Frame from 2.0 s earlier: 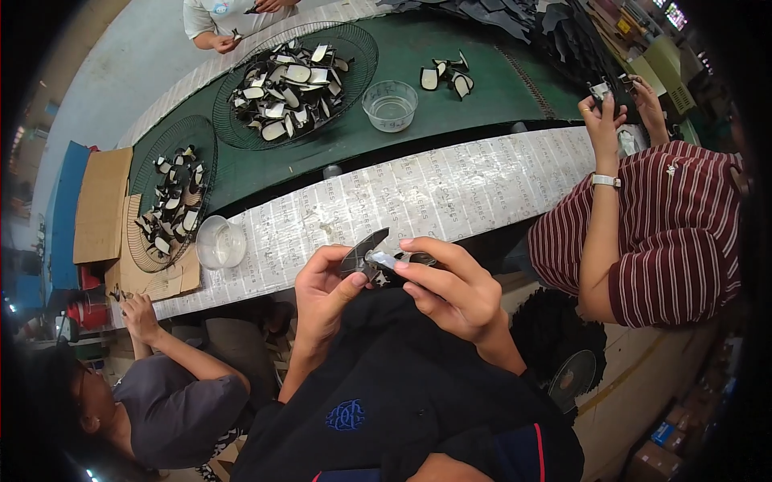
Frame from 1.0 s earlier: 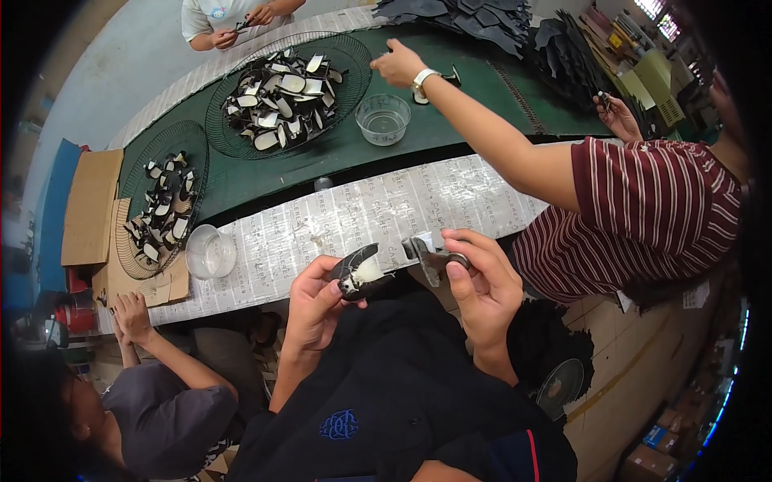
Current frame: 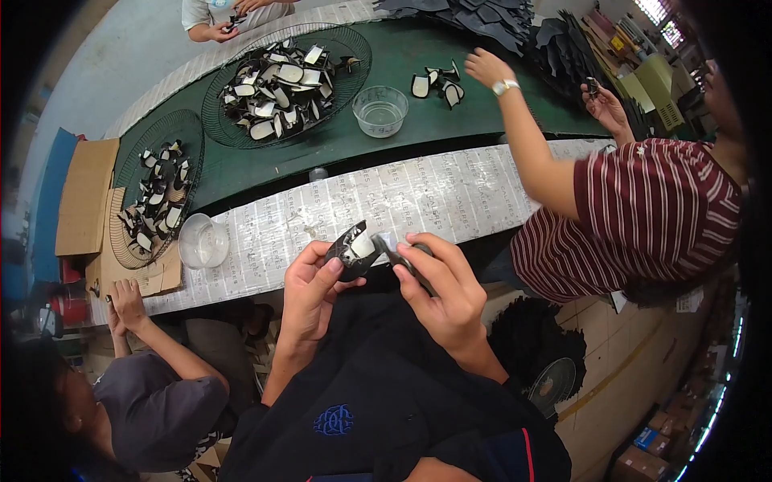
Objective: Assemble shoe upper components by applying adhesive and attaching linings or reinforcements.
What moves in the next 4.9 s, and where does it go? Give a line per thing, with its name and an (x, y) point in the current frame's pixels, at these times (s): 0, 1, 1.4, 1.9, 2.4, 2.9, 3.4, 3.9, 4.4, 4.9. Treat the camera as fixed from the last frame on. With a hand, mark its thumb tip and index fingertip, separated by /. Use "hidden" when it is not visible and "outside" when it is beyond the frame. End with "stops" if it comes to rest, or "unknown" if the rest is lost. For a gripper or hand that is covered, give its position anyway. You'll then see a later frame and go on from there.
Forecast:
metal clip tool with white pad: (399, 257) (405, 248) (399, 247) (410, 237) (439, 193) (427, 193) (422, 194) stops
black and cream shoe component: (352, 252) (358, 251) (363, 255) (370, 254) (368, 264) (328, 295) (370, 209) (344, 79) hidden hidden
black and cream shoe component: (420, 86) (420, 86) (420, 86) (420, 86) (420, 86) (420, 86) (420, 86) (420, 86) (420, 73) (420, 59)
left hand: (336, 259)/(344, 251) (344, 264)/(344, 255) (357, 270)/(351, 255) (360, 268)/(352, 253) (345, 271)/(355, 260) (320, 269)/(351, 278) (349, 207)/(360, 197) (355, 79)/(347, 69) (419, 91)/(407, 73) (415, 60)/(409, 62)
right hand: (400, 269)/(405, 248) (417, 262)/(420, 238) (398, 274)/(391, 249) (407, 259)/(405, 233) (456, 189)/(451, 178) (443, 187)/(435, 181) (437, 190)/(431, 184) (432, 190)/(425, 185) stops

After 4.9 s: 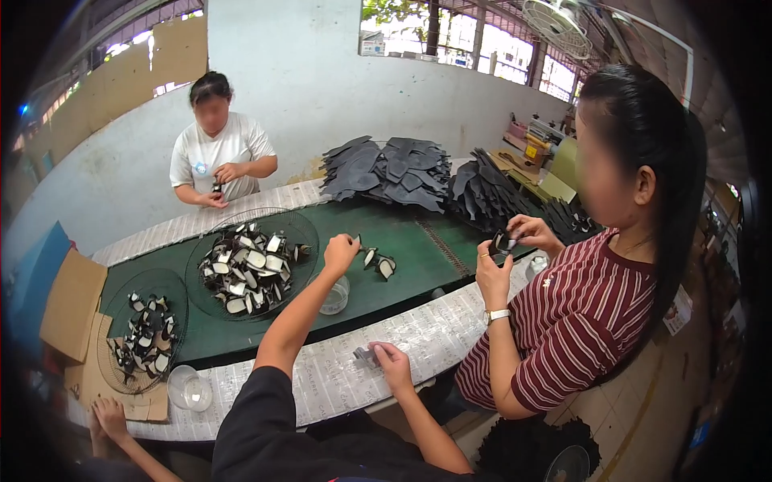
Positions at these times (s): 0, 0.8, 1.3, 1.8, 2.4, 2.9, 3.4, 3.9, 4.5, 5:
metal clip tool with white pad: (367, 355) (370, 354) (367, 356) (366, 356) (365, 355) (366, 354) (355, 372) (331, 401) (333, 410) (333, 392)
black and cream shoe component: (356, 242) (305, 408) (320, 414) (313, 410) (312, 416) (344, 443) (315, 399) stops
left hand: (353, 243)/(348, 244) (296, 391)/(305, 397) (319, 402)/(328, 408) (319, 401)/(327, 406) (307, 400)/(316, 406) (336, 444)/(349, 438) (305, 404)/(311, 394) (307, 404)/(314, 391) (306, 404)/(312, 390) (313, 404)/(317, 390)
right hand: (376, 348)/(370, 345) (381, 348)/(375, 346) (380, 350)/(374, 347) (379, 349)/(373, 348) (379, 349)/(372, 347) (378, 350)/(372, 346) (371, 367)/(363, 358) (337, 414)/(332, 399) (346, 413)/(341, 398) (340, 405)/(334, 390)

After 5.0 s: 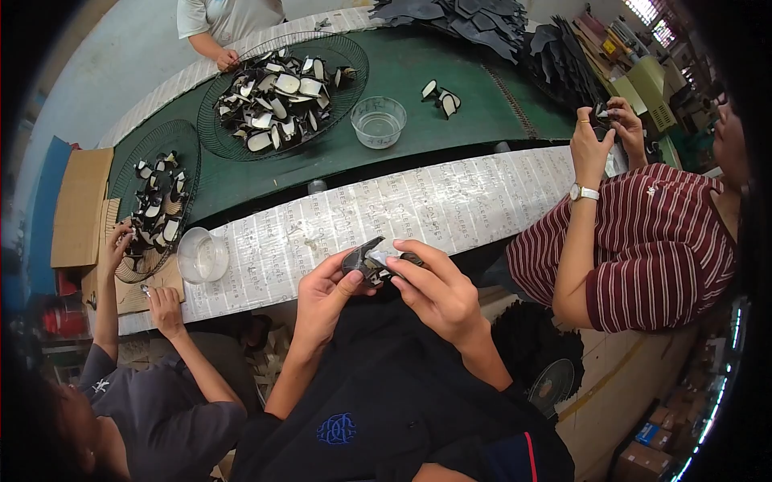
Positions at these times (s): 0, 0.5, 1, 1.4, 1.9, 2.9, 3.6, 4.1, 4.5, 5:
metal clip tool with white pad: (393, 259) (406, 249) (415, 265) (400, 259) (409, 251) (404, 264) (409, 261) (446, 273) (456, 413) (443, 417)
black and cream shoe component: (365, 261) (372, 260) (376, 264) (372, 264) (375, 262) (369, 263) (370, 261) (369, 263) (334, 284) (315, 290)
left hand: (358, 272)/(363, 250) (361, 272)/(364, 250) (351, 271)/(365, 256) (361, 274)/(365, 256) (365, 275)/(367, 256) (351, 266)/(358, 269) (350, 264)/(358, 268) (351, 271)/(364, 258) (335, 294)/(349, 261) (308, 293)/(331, 268)
right hand: (399, 279)/(396, 259) (405, 267)/(404, 247) (425, 270)/(429, 249) (403, 282)/(398, 261) (407, 271)/(405, 250) (407, 279)/(408, 259) (414, 274)/(415, 257) (453, 284)/(462, 265) (481, 437)/(497, 449) outside

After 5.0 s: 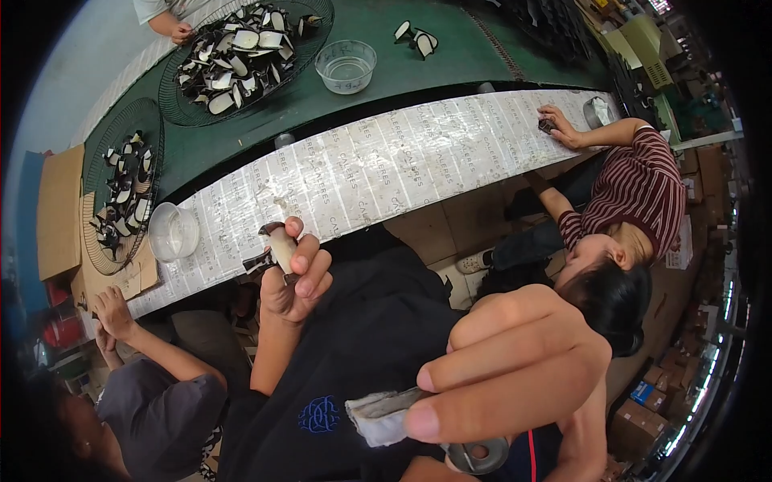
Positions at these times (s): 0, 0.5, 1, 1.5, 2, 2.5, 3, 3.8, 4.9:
metal clip tool with white pad: (413, 419) (356, 249) (364, 263) (414, 162) (389, 163) (394, 165) (393, 165) (395, 87) (349, 191)
black and cream shoe component: (276, 251) (325, 237) (320, 232) (281, 258) (322, 199) (288, 122) hidden hidden hidden
black and cream shoe component: (403, 30) (403, 30) (403, 30) (403, 30) (403, 30) (403, 30) (403, 30) (315, 5) (331, 187)
left hand: (268, 255)/(293, 224) (306, 241)/(329, 217) (309, 243)/(324, 216) (267, 254)/(293, 240) (290, 206)/(300, 215) (279, 127)/(279, 129) (366, 16)/(364, 5) (294, 14)/(296, 5) (322, 193)/(328, 177)
right hand: outside (362, 277)/(352, 256) (384, 281)/(390, 248) (437, 157)/(431, 148) (407, 157)/(402, 151) (411, 161)/(407, 153) (411, 163)/(406, 154) (409, 86)/(407, 80) (361, 210)/(350, 189)

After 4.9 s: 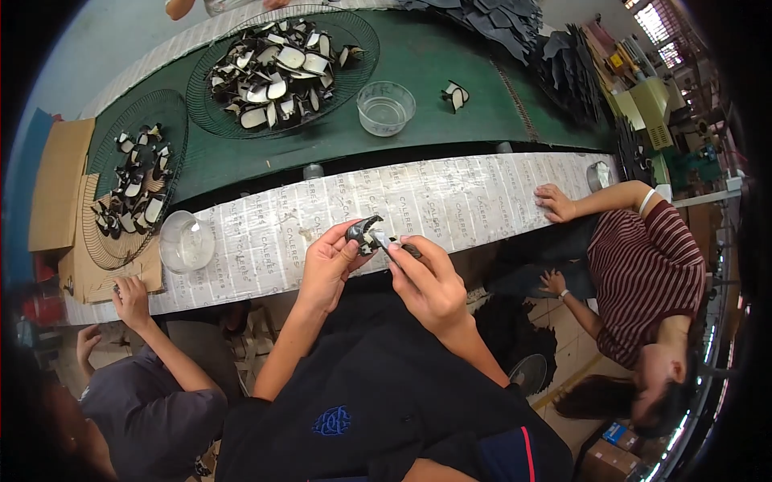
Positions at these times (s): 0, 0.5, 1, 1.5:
metal clip tool with white pad: (392, 246) (397, 257) (399, 264) (404, 254)
left hand: (356, 239)/(361, 222) (368, 248)/(372, 230) stops
right hand: (398, 263)/(397, 246) (402, 272)/(401, 255) (410, 276)/(413, 257) (406, 266)/(404, 247)

